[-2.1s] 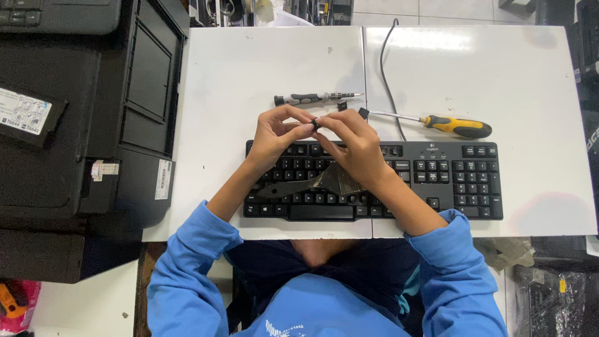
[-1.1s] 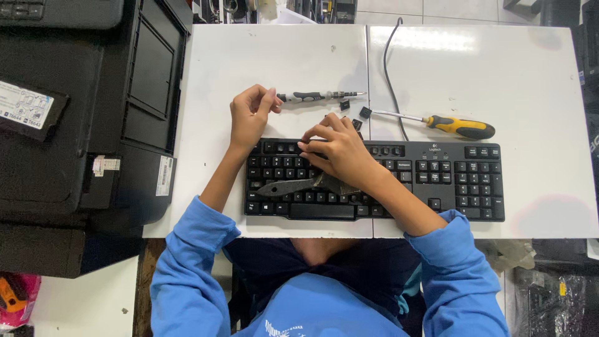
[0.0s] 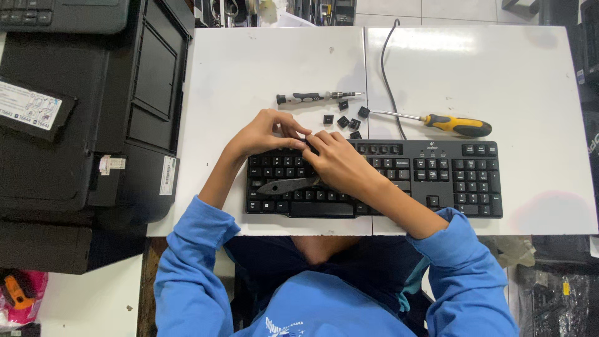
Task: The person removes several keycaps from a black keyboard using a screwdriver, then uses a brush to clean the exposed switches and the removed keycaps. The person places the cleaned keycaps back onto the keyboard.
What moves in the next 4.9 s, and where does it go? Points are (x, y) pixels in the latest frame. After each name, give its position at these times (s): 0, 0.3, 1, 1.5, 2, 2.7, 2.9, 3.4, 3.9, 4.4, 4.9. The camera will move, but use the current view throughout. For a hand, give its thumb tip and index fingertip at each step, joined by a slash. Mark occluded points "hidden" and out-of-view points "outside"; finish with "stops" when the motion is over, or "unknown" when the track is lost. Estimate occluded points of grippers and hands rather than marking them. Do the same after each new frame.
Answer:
paint brush with dark handle: (309, 182) (309, 182) (309, 182) (309, 182) (309, 182) (309, 182) (309, 182) (311, 175) (396, 89) (367, 123) (369, 135)
black keycap: (356, 136) (356, 136) (356, 136) (354, 134) (351, 125) (328, 131) (326, 133) (292, 101) (303, 114) (305, 124) (307, 125)
left hand: (305, 148)/(306, 133) (305, 149)/(308, 133) (303, 138)/(305, 132) (303, 138)/(305, 132) (303, 138)/(306, 132) (328, 141)/(330, 112) (326, 139)/(333, 122) (297, 109)/(296, 91) (305, 120)/(306, 102) (307, 133)/(307, 118) (309, 133)/(311, 115)
right hand: (314, 157)/(306, 149) (314, 159)/(310, 154) (352, 100)/(345, 94) (359, 136)/(359, 126) (356, 130)/(356, 123) (333, 126)/(326, 129) (328, 132)/(324, 132) (325, 190)/(318, 169) (380, 105)/(376, 95) (342, 124)/(346, 110) (341, 135)/(345, 122)

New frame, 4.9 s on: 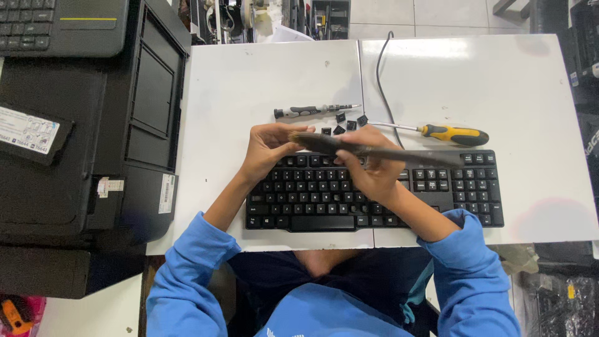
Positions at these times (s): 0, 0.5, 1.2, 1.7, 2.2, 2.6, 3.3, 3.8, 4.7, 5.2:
paint brush with dark handle: (367, 151) (349, 144) (379, 129) (374, 151) (364, 144) (383, 125) (308, 193) stops
black keycap: (305, 138) (308, 139) hidden hidden hidden (292, 121) (286, 111) (305, 139) (291, 159) (284, 158)
left hand: (308, 146)/(309, 128) (304, 149)/(305, 132) (311, 149)/(309, 131) (297, 133)/(294, 129) (306, 142)/(310, 127) (294, 125)/(292, 111) (289, 117)/(287, 105) (306, 150)/(307, 123) (257, 104)/(264, 102) (291, 150)/(291, 148)
right hand: (340, 150)/(343, 137) (339, 143)/(342, 132) (356, 126)/(356, 114) (345, 147)/(345, 136) (339, 141)/(340, 128) (356, 125)/(359, 111) (309, 204)/(300, 183) (309, 150)/(304, 146) (292, 164)/(277, 140) (284, 167)/(294, 168)

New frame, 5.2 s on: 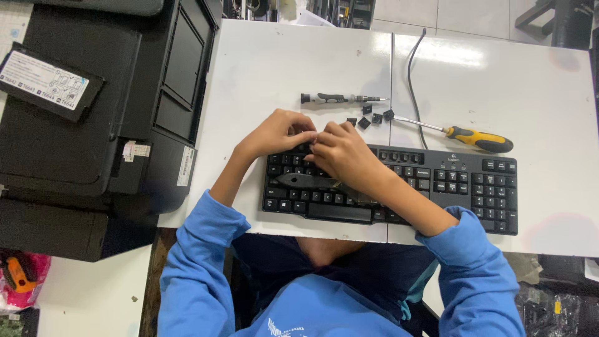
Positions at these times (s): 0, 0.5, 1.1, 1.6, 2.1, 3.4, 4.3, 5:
paint brush with dark handle: (329, 183) (329, 183) (329, 183) (329, 183) (329, 183) (386, 115) (366, 119) (323, 187)
black keycap: (364, 123) (364, 123) (364, 123) (364, 121) (344, 130) (316, 102) (294, 93) (327, 119)
left hand: (316, 137)/(316, 135) (315, 137)/(311, 137) (322, 135)/(314, 135) (318, 129)/(315, 132) (343, 144)/(347, 114) (314, 108)/(316, 80) (291, 95)/(294, 80) (327, 127)/(324, 83)
right hand: (308, 154)/(318, 155) (314, 159)/(314, 158) (370, 109)/(368, 107) (365, 128)/(366, 117) (350, 130)/(344, 112) (373, 133)/(365, 120) (349, 135)/(346, 124) (338, 139)/(334, 128)

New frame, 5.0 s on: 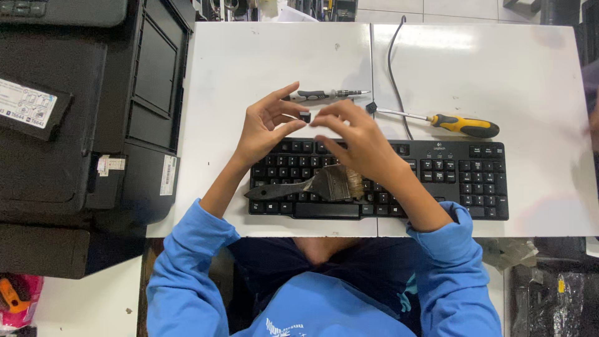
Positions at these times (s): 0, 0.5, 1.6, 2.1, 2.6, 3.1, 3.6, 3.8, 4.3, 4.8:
black keycap: (305, 117) (316, 139) (344, 145) (344, 145) (344, 144) (345, 146) (343, 147) (343, 147) (343, 147) hidden
black keycap: hidden (359, 114) (359, 114) (359, 114) (359, 114) (359, 114) (359, 114) (359, 114) (360, 116) (326, 138)
left hand: (306, 126)/(298, 81) (313, 145)/(317, 100) (307, 120)/(312, 108) (307, 122)/(312, 110) (311, 129)/(318, 120) (313, 131)/(318, 124) (313, 132)/(318, 126) (313, 132)/(316, 125) (300, 115)/(304, 115) (320, 146)/(323, 116)
right hand: (316, 137)/(311, 126) (319, 143)/(314, 137) (345, 154)/(351, 147) (342, 153)/(348, 143) (341, 157)/(337, 141) (344, 150)/(355, 155) (372, 96)/(369, 96) (363, 108)/(362, 104) (359, 120)/(359, 115) (331, 133)/(326, 129)

